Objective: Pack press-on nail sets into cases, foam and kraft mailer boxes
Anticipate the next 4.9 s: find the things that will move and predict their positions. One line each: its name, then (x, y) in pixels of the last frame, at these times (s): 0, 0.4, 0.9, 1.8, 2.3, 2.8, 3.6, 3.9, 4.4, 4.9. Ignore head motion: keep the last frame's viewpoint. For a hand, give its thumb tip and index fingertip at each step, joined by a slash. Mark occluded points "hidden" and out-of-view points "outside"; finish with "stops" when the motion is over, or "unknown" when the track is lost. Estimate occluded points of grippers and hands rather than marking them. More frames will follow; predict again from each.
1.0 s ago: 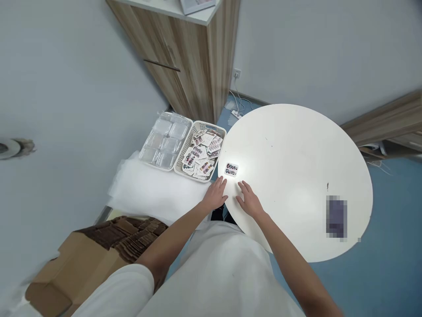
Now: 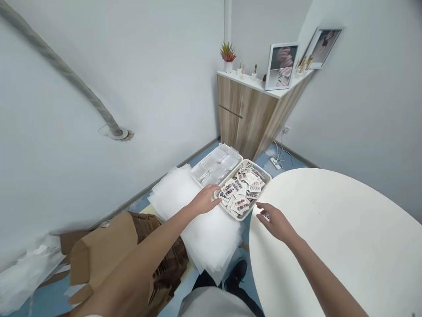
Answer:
clear hinged plastic case: hidden hidden (224, 150) (225, 160) (291, 255) outside outside outside outside outside
left hand: (223, 199)/(224, 189) (225, 163)/(225, 153) (222, 149)/(225, 142) (223, 159)/(223, 148) (294, 245)/(288, 231) outside outside outside outside outside
right hand: (260, 216)/(256, 205) (244, 170)/(244, 164) (223, 158)/(226, 153) (230, 164)/(234, 156) (310, 270)/(309, 251) outside outside outside outside outside

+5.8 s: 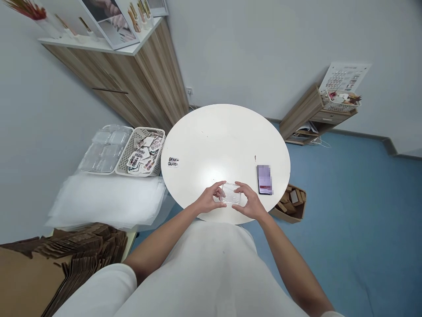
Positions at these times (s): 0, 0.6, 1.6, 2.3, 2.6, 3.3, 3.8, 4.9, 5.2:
clear hinged plastic case: (231, 194) (230, 196) (231, 191) (225, 189) (227, 186) (228, 179) stops
left hand: (227, 206)/(227, 183) (226, 209)/(227, 185) (221, 205)/(222, 191) (221, 201)/(219, 190) (221, 200)/(221, 189) (223, 198)/(222, 186) (223, 197)/(221, 184) (168, 175)/(169, 167) (167, 170)/(170, 160)
right hand: (234, 207)/(235, 193) (233, 210)/(235, 196) (243, 181)/(235, 187) (231, 200)/(231, 194) (231, 198)/(232, 193) (231, 195)/(230, 188) (230, 194)/(232, 185) (188, 182)/(189, 179) (185, 175)/(185, 169)

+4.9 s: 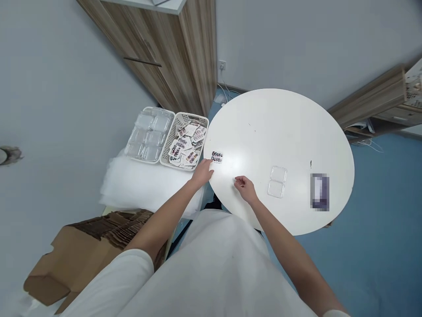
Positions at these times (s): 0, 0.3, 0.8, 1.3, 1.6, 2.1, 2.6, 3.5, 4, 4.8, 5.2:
white card of dark press-on nails: (217, 157) (217, 158) (218, 159) (218, 158) (219, 159) (239, 172) (269, 193) (274, 187) (273, 187) (276, 190) (289, 196)
clear hinged plastic case: (277, 181) (277, 181) (277, 181) (277, 181) (277, 181) (277, 181) (277, 181) (277, 181) (277, 181) (278, 185) (292, 193)
left hand: (213, 171)/(213, 162) (211, 165)/(213, 154) (212, 164)/(214, 151) (211, 163)/(215, 151) (211, 164)/(216, 152) (230, 178)/(236, 164) (259, 200)/(265, 184) (268, 194)/(271, 181) (267, 193)/(271, 180) (270, 193)/(267, 181) (280, 199)/(276, 185)
right hand: (236, 184)/(236, 180) (230, 173)/(230, 166) (221, 165)/(225, 155) (222, 164)/(226, 154) (222, 166)/(227, 155) (240, 181)/(247, 167) (272, 204)/(276, 188) (279, 196)/(279, 183) (279, 196)/(279, 182) (282, 201)/(284, 186) (297, 210)/(300, 194)

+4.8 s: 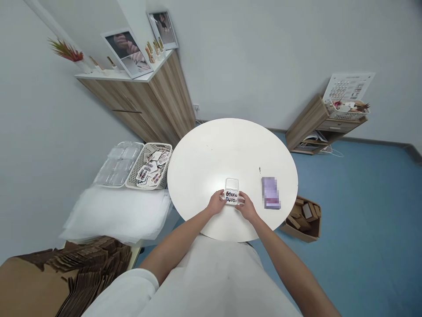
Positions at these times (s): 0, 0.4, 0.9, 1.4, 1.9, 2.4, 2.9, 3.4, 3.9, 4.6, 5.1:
white card of dark press-on nails: (231, 197) (232, 198) (231, 206) (222, 209) (216, 214) (214, 210) (215, 212) (217, 214) (218, 206) (216, 207) (196, 205)
clear hinged plastic case: (231, 192) (233, 194) (231, 198) (223, 200) (220, 203) (215, 209) (215, 211) (217, 214) (218, 206) (216, 207) (196, 205)
left hand: (226, 201)/(224, 190) (225, 201)/(223, 190) (224, 208)/(222, 193) (214, 210)/(215, 195) (205, 210)/(211, 199) (205, 208)/(210, 198) (207, 212)/(210, 199) (211, 216)/(212, 201) (213, 213)/(215, 212) (211, 214)/(209, 195) (193, 216)/(189, 198)
right hand: (236, 207)/(238, 192) (238, 208)/(240, 194) (238, 217)/(243, 199) (235, 213)/(240, 196) (230, 200)/(231, 190) (226, 206)/(223, 198) (228, 209)/(226, 197) (230, 216)/(229, 203) (226, 212)/(229, 197) (224, 216)/(226, 194) (208, 216)/(206, 191)

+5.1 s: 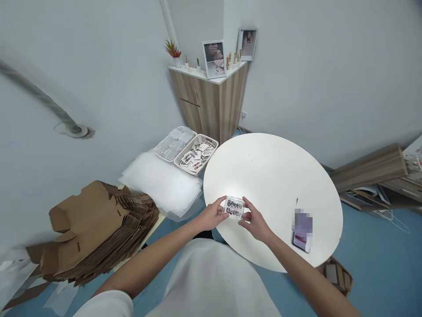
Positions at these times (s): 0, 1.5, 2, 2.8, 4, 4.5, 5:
white card of dark press-on nails: (234, 207) (215, 169) stops
clear hinged plastic case: (234, 207) (215, 169) stops
left hand: (229, 215)/(227, 197) (216, 177)/(211, 165) (215, 179)/(211, 166) (203, 184)/(205, 177) (174, 195)/(172, 190) (173, 185)/(172, 185) (164, 187)/(167, 188)
right hand: (240, 222)/(243, 198) (217, 177)/(222, 166) (217, 178)/(222, 167) (222, 184)/(228, 179) (180, 198)/(181, 190) (172, 197)/(173, 185) (168, 189)/(169, 182)

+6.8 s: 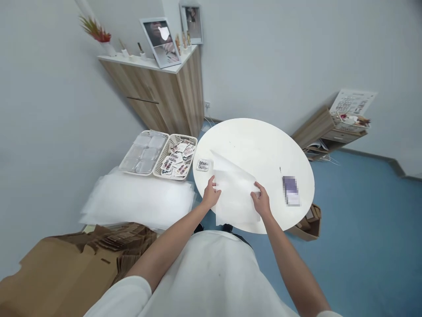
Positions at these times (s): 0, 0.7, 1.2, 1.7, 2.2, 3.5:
white card of dark press-on nails: (204, 166) (204, 166) (204, 166) (204, 166) (204, 166) (226, 175)
clear hinged plastic case: (204, 166) (204, 166) (204, 166) (204, 166) (204, 166) (226, 175)
white foam sheet: (236, 192) (252, 180) (253, 175) stops
left hand: (219, 191)/(215, 178) (234, 196)/(235, 187) (237, 207)/(240, 199) (238, 204)/(240, 195) (232, 201)/(232, 189) (220, 186)/(220, 175)
right hand: (254, 193)/(255, 183) (264, 205)/(263, 194) (260, 210)/(257, 203) (261, 207)/(258, 199) (256, 203)/(255, 193) (230, 187)/(230, 177)

